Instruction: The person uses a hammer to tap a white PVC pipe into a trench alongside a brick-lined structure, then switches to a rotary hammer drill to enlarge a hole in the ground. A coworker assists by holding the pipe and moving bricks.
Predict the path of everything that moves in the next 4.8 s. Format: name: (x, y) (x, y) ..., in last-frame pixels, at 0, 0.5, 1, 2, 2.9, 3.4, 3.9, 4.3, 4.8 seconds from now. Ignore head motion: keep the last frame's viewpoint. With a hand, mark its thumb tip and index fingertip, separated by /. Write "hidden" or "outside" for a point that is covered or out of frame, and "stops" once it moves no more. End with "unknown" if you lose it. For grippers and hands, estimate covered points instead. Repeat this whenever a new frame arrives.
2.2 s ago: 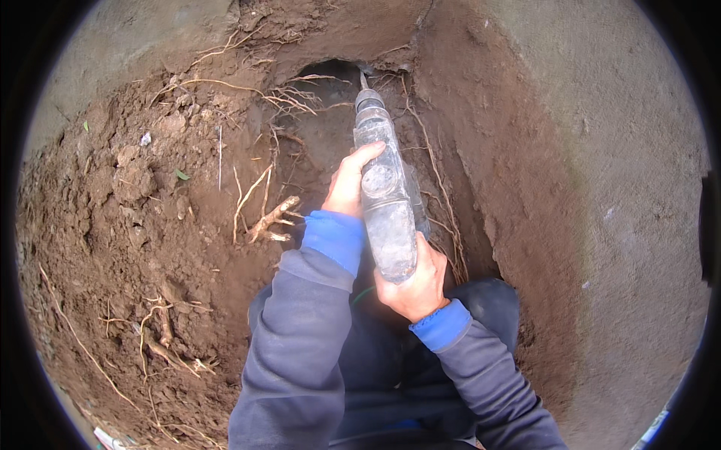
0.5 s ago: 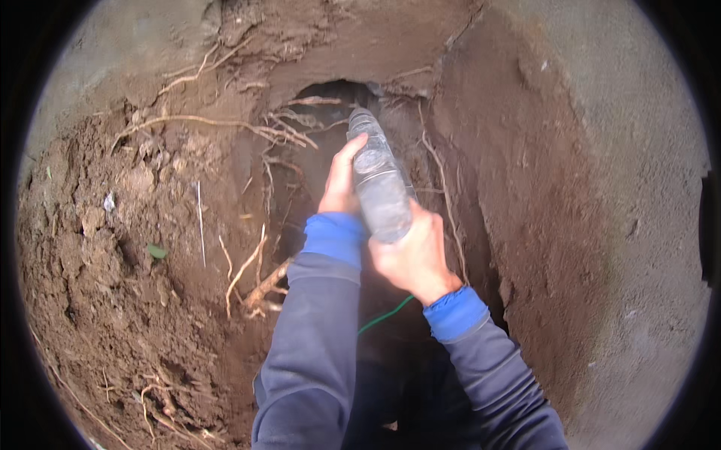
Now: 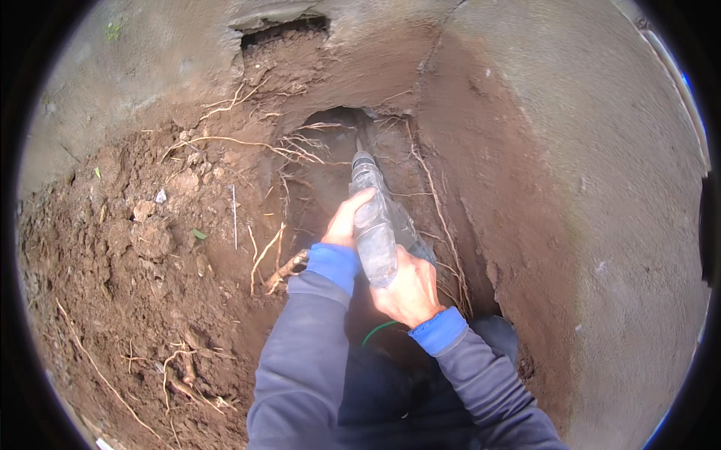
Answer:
gray rotary hammer drill: (376, 222) (379, 195) (372, 212) (422, 242) (423, 245) (416, 244) (406, 236) (393, 252) (381, 261)
left hand: (371, 189)/(379, 191) (370, 164)/(378, 169) (353, 185)/(371, 188) (359, 254)/(382, 246) (345, 249)/(367, 241) (337, 230)/(343, 231) (303, 195)/(324, 211) (315, 191)/(315, 190) (289, 177)/(286, 173)
right hand: (379, 273)/(388, 257) (379, 231)/(389, 224) (378, 259)/(385, 247) (477, 215)/(462, 221) (481, 213)/(468, 222) (481, 215)/(468, 227) (470, 235)/(463, 236) (442, 280)/(451, 274) (414, 303)/(416, 293)

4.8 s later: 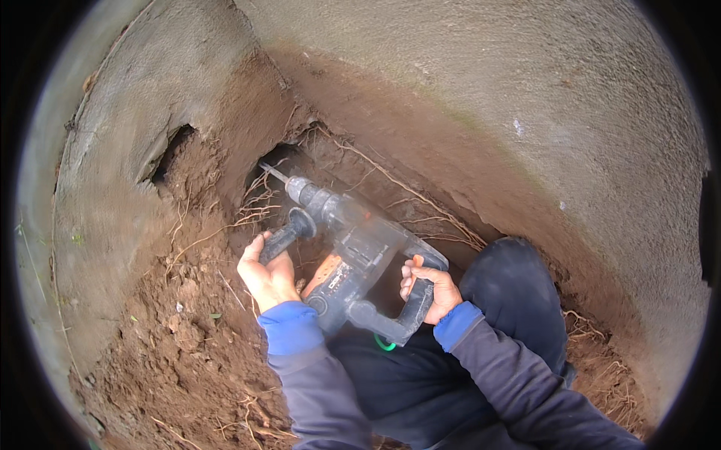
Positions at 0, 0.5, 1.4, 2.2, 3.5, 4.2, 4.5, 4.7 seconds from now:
gray rotary hammer drill: (363, 253) (350, 259) (332, 225) (345, 229) (352, 249) (355, 258) (358, 254) (356, 251)
left hand: (255, 237)/(254, 235) (270, 245)/(257, 250) (243, 256)/(242, 256) (258, 243)/(251, 242) (256, 256)/(247, 256) (253, 251)/(247, 250) (258, 247)/(251, 248) (259, 250)/(251, 250)
right hand: (414, 270)/(414, 260) (409, 263)/(400, 266) (399, 221)/(400, 216) (410, 225)/(413, 219) (417, 260)/(419, 252) (412, 276)/(415, 268) (416, 268)/(419, 259) (416, 266)/(419, 258)

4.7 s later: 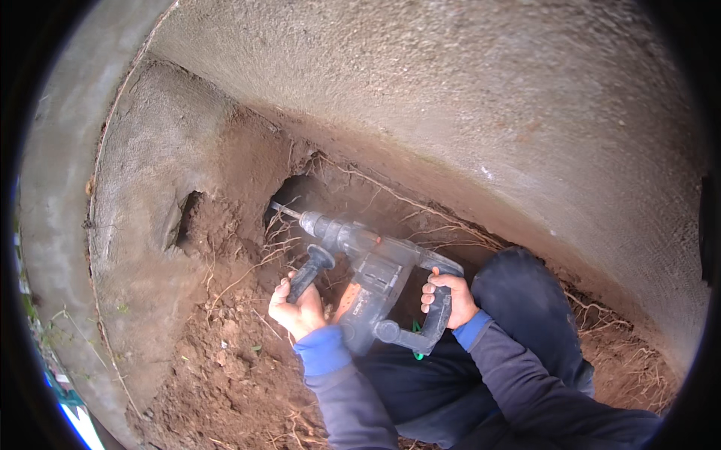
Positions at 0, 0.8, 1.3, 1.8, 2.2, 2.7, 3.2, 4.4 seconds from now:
left hand: (286, 284)/(279, 284) (275, 283)/(270, 281) (283, 283)/(277, 280) (285, 282)/(278, 282) (279, 288)/(272, 286) (284, 283)/(276, 283) (283, 284)/(273, 284) (267, 278)/(267, 268)

